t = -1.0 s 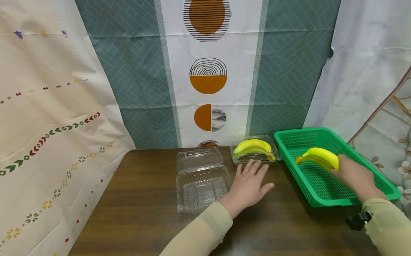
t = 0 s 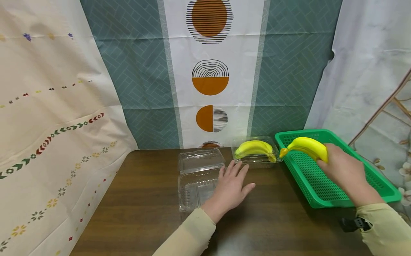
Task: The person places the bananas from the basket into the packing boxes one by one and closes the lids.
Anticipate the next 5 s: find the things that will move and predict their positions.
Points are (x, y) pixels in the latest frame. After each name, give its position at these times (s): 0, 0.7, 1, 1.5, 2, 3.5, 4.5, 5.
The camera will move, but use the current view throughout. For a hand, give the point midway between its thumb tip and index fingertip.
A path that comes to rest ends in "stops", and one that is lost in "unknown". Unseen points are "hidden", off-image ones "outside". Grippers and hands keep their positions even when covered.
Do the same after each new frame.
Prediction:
yellow banana: (308, 146) (289, 147) (278, 149) (255, 157) (235, 164) (204, 174) (205, 179) (206, 180)
left hand: (250, 175) (232, 176) (226, 176) (216, 176) (209, 177) (189, 186) stops
right hand: (321, 157) (298, 156) (287, 157) (263, 162) (243, 168) (212, 179) (212, 183) (209, 183)

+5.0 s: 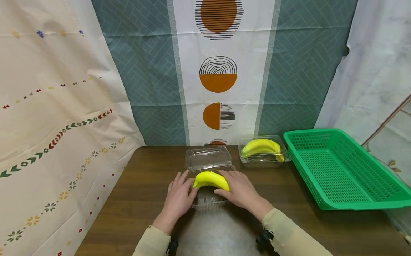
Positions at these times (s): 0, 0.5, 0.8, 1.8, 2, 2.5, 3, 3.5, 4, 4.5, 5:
left hand: (194, 186) (194, 185) (193, 182) (190, 175) (190, 173) (189, 169) (189, 166) (186, 163) stops
right hand: (215, 181) (219, 179) (224, 175) (225, 171) (226, 169) (225, 164) (226, 163) (228, 158) (230, 157) stops

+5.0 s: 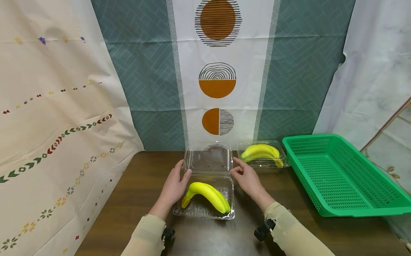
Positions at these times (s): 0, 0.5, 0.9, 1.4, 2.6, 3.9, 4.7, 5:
clear plastic clamshell box: (206, 194) (205, 194) (206, 193) (205, 193) (207, 189) (208, 183) stops
left hand: (185, 165) (182, 165) (179, 163) (174, 166) (175, 172) (186, 176) (182, 186) (182, 188)
right hand: (231, 164) (230, 170) (232, 171) (233, 173) (233, 170) (224, 169) (231, 182) (232, 184)

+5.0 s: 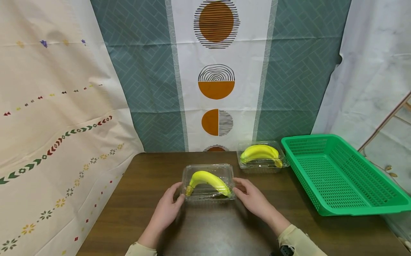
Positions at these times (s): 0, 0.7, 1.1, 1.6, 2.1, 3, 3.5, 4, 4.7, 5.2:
left hand: (182, 189) (180, 190) (178, 190) (179, 198) stops
right hand: (231, 184) (232, 187) (232, 197) stops

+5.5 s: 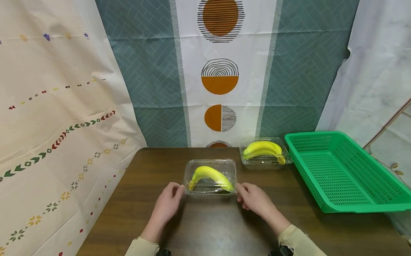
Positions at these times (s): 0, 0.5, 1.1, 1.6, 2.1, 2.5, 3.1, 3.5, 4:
yellow banana: (211, 174) (211, 174) (211, 174) (211, 174) (211, 174) (211, 172) (211, 167) (212, 164) (212, 161)
clear plastic clamshell box: (211, 178) (211, 177) (211, 177) (211, 177) (211, 177) (211, 176) (211, 172) (212, 168) (212, 164)
left hand: (181, 188) (184, 184) (190, 187) (193, 192) stops
right hand: (235, 192) (236, 183) (229, 188) (223, 197) (222, 200) (222, 199) (222, 192) (223, 188) (223, 183)

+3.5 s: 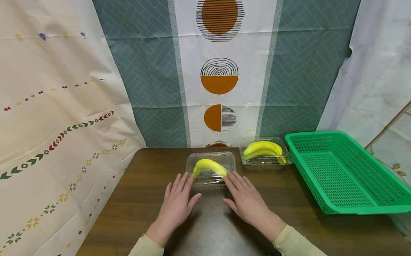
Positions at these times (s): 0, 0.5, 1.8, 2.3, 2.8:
yellow banana: (211, 165) (212, 161) (213, 153) (213, 151) (214, 149)
clear plastic clamshell box: (211, 169) (212, 165) (213, 157) (214, 154) (215, 153)
left hand: (195, 186) (196, 180) (199, 170) (200, 166) unknown
right hand: (222, 189) (223, 184) (224, 173) (224, 169) (225, 167)

